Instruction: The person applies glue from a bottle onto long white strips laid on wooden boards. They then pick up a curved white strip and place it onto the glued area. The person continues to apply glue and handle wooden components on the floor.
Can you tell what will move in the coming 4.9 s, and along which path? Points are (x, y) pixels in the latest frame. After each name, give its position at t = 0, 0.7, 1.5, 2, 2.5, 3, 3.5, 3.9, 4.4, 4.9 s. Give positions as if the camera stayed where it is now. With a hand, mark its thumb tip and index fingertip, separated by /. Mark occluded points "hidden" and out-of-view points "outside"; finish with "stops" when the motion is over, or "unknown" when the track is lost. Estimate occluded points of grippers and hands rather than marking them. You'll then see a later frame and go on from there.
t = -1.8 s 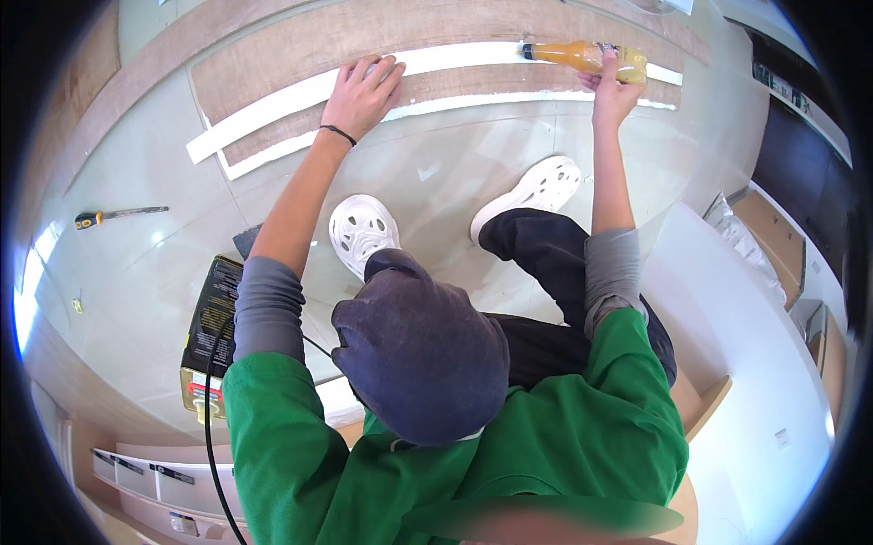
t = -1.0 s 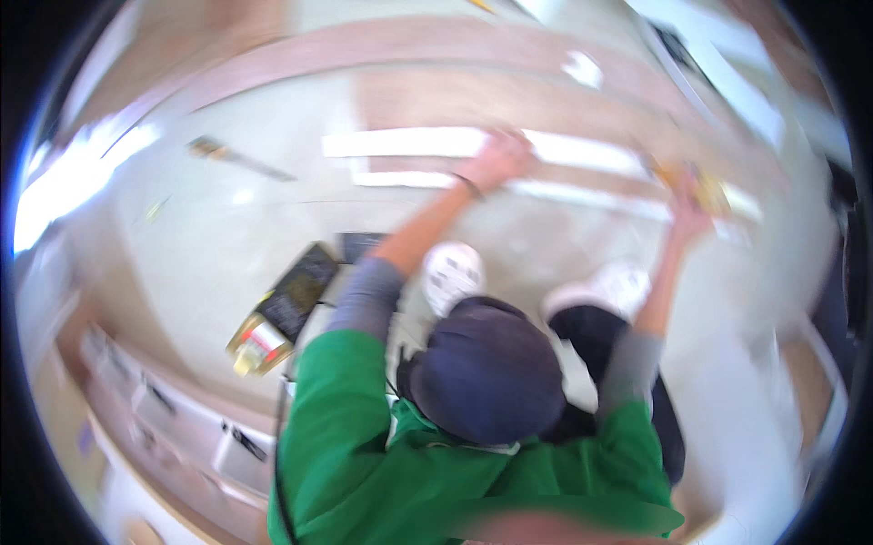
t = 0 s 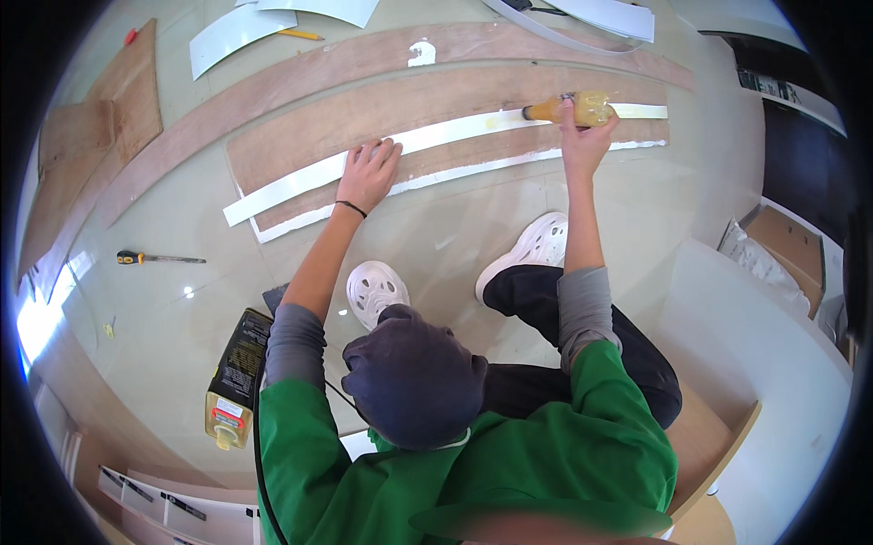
plastic bottle of amber glue: (570, 110) (548, 111) (567, 124) (585, 114) (586, 109) (566, 119) (536, 117) (531, 117) (528, 115) (500, 123)
long white laminate strip: (439, 134) (438, 133) (439, 133) (439, 132) (439, 132) (438, 132) (424, 136) (412, 140) stops
left hand: (392, 164)/(398, 147) (392, 163)/(399, 145) (391, 164)/(399, 145) (392, 165)/(398, 145) (391, 164)/(398, 146) (392, 164)/(398, 146) (384, 158)/(385, 142) (370, 163)/(366, 146) stops
right hand: (565, 103)/(598, 105) (531, 111)/(571, 101) (557, 120)/(597, 118) (578, 105)/(613, 109) (579, 101)/(615, 106) (561, 112)/(594, 115) (550, 108)/(572, 112) (546, 106)/(569, 109) (524, 106)/(561, 104) (487, 123)/(531, 108)

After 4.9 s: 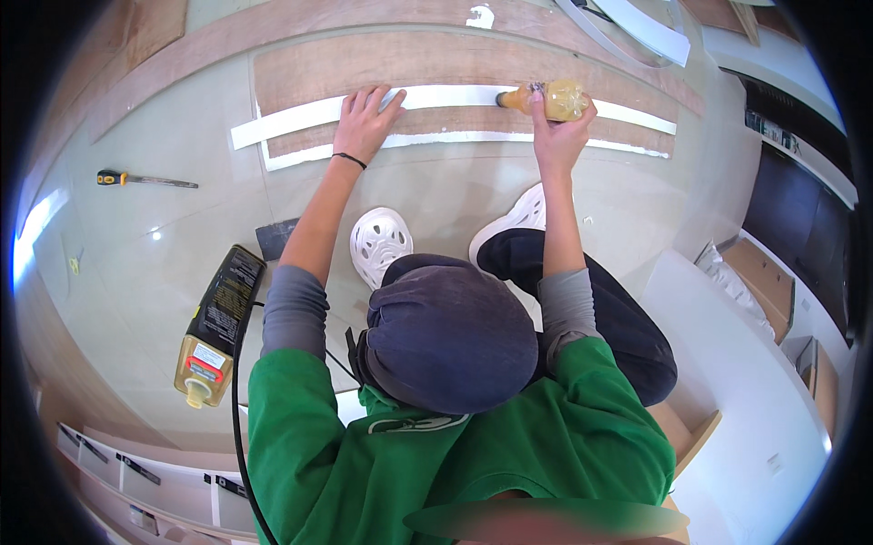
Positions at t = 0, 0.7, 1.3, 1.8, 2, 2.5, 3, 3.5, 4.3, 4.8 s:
plastic bottle of amber glue: (546, 99) (585, 97) (579, 95) (558, 94) (583, 99) (571, 103) (577, 105) (585, 106) (583, 108) (579, 111)
long white laminate strip: (449, 95) (446, 96) (447, 96) (447, 97) (447, 95) (462, 98) (493, 96) stops
left hand: (400, 111)/(404, 92) (399, 110)/(402, 92) (400, 111)/(402, 92) (395, 113)/(402, 92) (396, 113)/(402, 94) (417, 112)/(424, 95) (445, 107)/(446, 93) (406, 113)/(415, 97) stops
right hand: (536, 96)/(576, 94) (582, 89)/(614, 100) (572, 85)/(608, 94) (549, 89)/(590, 92) (578, 91)/(612, 101) (569, 97)/(607, 104) (576, 97)/(607, 107) (592, 98)/(614, 109) (571, 102)/(608, 109) (574, 105)/(608, 114)

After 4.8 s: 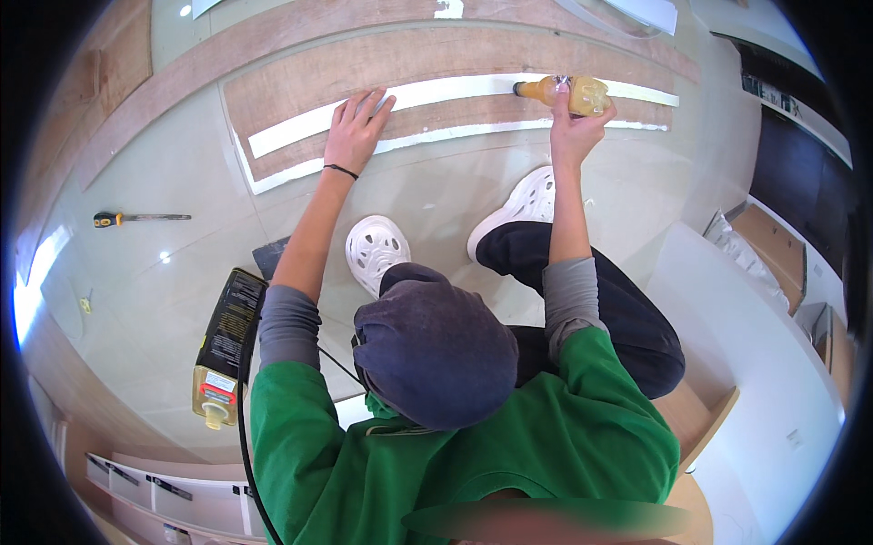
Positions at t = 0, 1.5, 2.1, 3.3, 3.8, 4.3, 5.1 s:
plastic bottle of amber glue: (565, 93) (578, 88) (551, 75) (535, 62) (544, 83) (543, 83) (538, 72)
right hand: (558, 87)/(596, 92) (571, 80)/(608, 88) (542, 70)/(587, 70) (531, 58)/(559, 47) (536, 80)/(555, 61) (538, 80)/(556, 65) (582, 83)/(563, 78)

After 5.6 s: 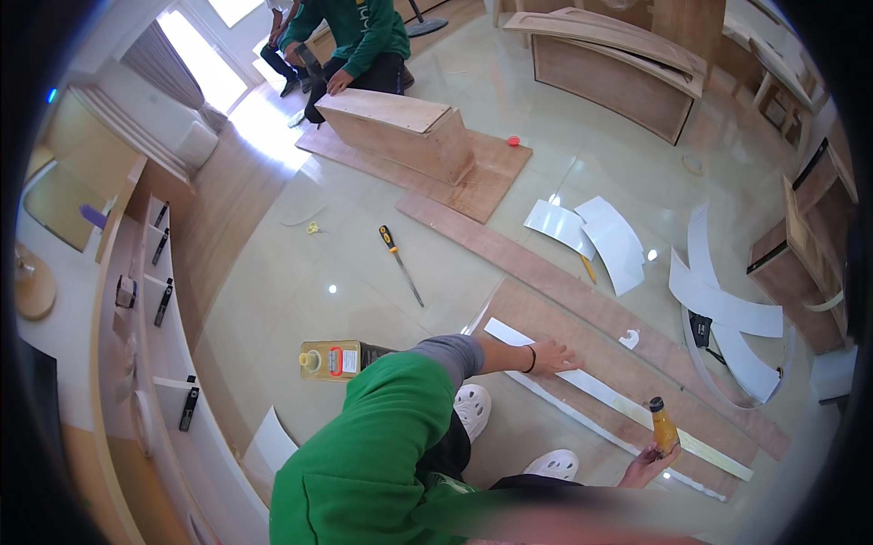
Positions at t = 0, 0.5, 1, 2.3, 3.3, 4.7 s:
plastic bottle of amber glue: (663, 428) (669, 433) (664, 435) (687, 441) (676, 428) (687, 425)
long white laminate strip: (607, 395) (609, 392) (632, 406) (640, 414) stops
left hand: (553, 378)/(577, 366) (560, 375)/(574, 375) (586, 391)/(598, 385) (564, 389)/(587, 384) (563, 390)/(591, 381) (560, 395)/(590, 383)
right hand: (681, 446)/(674, 439) (689, 451)/(681, 444) (685, 453)/(677, 447) (704, 438)/(704, 449) (673, 419)/(692, 430) (686, 417)/(704, 429)

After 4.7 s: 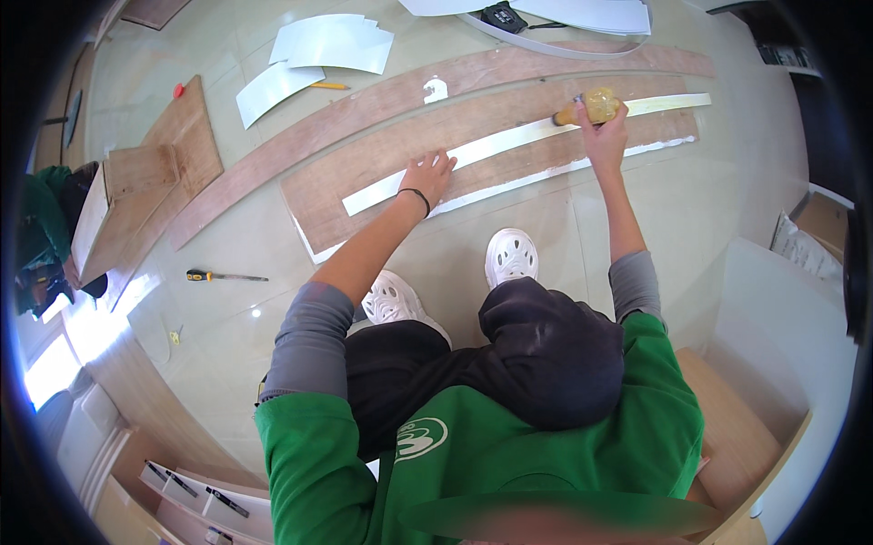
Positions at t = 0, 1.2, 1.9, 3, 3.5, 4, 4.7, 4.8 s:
plastic bottle of amber glue: (589, 109) (597, 123) (590, 120) (558, 119) (531, 110) (568, 131) (570, 121) (565, 120)
long white laminate strip: (524, 134) (523, 137) (521, 136) (511, 137) stops
left hand: (440, 195)/(453, 158) (437, 191)/(451, 161) (455, 172)/(458, 155) (443, 173)/(447, 154) (413, 169)/(413, 166) (435, 188)/(437, 171) (414, 200)/(433, 172) (413, 200)/(432, 172)
right hand: (579, 104)/(611, 98) (590, 117)/(620, 117) (608, 114)/(607, 116) (595, 117)/(579, 117) (566, 99)/(551, 102) (604, 130)/(590, 128) (578, 109)/(603, 111) (568, 107)/(596, 108)

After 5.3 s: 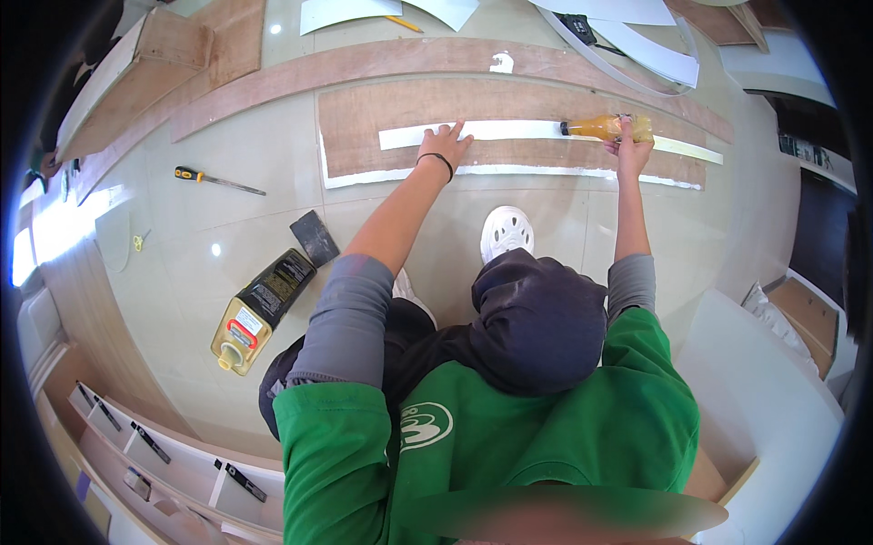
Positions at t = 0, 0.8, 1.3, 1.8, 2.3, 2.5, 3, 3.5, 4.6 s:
plastic bottle of amber glue: (608, 128) (572, 120) (603, 126) (584, 130) (609, 135) (617, 130) (577, 120) (585, 131) (519, 114)
long white laminate strip: (544, 130) (536, 129) (538, 129) (540, 129) (554, 131) (560, 130) (538, 128) (538, 129) (568, 134)
right hand: (623, 116)/(633, 126) (564, 114)/(597, 115) (596, 119)/(629, 123) (578, 125)/(612, 125) (592, 126)/(622, 132) (602, 116)/(630, 124) (571, 115)/(602, 114) (576, 123)/(601, 118) (562, 106)/(541, 107)

